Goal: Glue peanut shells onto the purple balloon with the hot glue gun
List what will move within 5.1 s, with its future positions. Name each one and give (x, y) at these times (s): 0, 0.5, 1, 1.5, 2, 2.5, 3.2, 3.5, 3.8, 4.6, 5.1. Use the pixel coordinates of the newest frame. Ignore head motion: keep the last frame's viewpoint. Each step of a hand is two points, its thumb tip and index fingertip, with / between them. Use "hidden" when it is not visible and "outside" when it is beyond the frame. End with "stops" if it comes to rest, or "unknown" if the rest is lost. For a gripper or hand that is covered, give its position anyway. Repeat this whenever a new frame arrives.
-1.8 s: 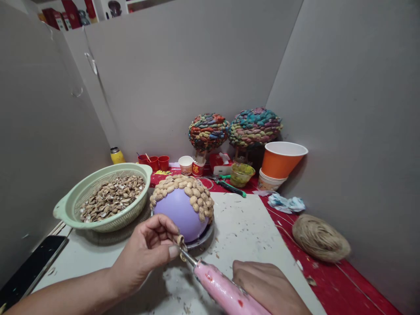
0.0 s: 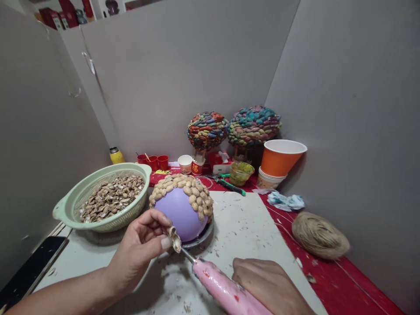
pink hot glue gun: (228, 292) (236, 269) (243, 250) (247, 237) stops
peanut shell: (175, 240) (148, 210) hidden hidden hidden hidden hidden hidden hidden hidden hidden
left hand: (172, 240)/(168, 228) (144, 214)/(138, 206) (163, 195)/(172, 198) (171, 191)/(180, 196) (175, 191)/(182, 194) (169, 187)/(181, 190) (164, 189)/(170, 178) (166, 190)/(172, 178) (167, 192)/(172, 180) stops

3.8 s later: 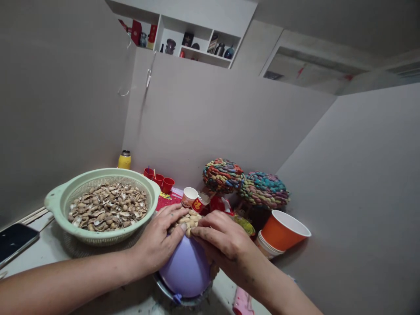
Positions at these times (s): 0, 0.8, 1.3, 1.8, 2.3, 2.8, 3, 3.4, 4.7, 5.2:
left hand: (186, 225)/(190, 212) (187, 225)/(191, 213) (187, 228)/(191, 215) (187, 229)/(190, 215) (186, 232)/(190, 215) (186, 226)/(191, 214) (183, 220)/(191, 214) (182, 220)/(191, 215) (163, 265)/(184, 218) unknown
right hand: (198, 235)/(189, 236) (203, 235)/(193, 233) (207, 236)/(201, 236) (205, 237)/(198, 240) (217, 237)/(208, 232) (212, 245)/(200, 238) (203, 253)/(192, 242) (201, 255)/(191, 244) outside/(255, 308) outside/(246, 304)

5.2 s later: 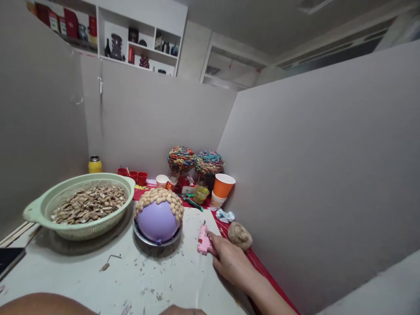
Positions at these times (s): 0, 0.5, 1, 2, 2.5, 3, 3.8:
pink hot glue gun: (204, 240) (277, 248) (225, 209) (217, 214) (216, 210) (216, 210) (204, 206)
right hand: (218, 253)/(207, 236) (258, 252)/(254, 241) (214, 207)/(211, 209) (204, 215)/(198, 218) (206, 213)/(200, 216) (206, 212)/(202, 218) (201, 212)/(195, 212)

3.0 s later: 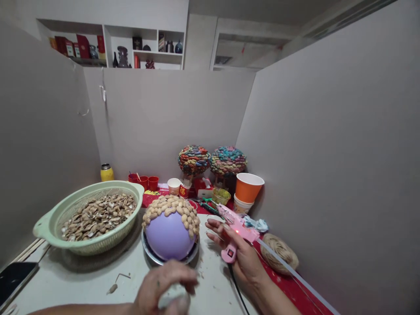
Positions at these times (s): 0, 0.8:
pink hot glue gun: (237, 227) (227, 229)
right hand: (225, 225)/(220, 232) (218, 225)/(211, 224)

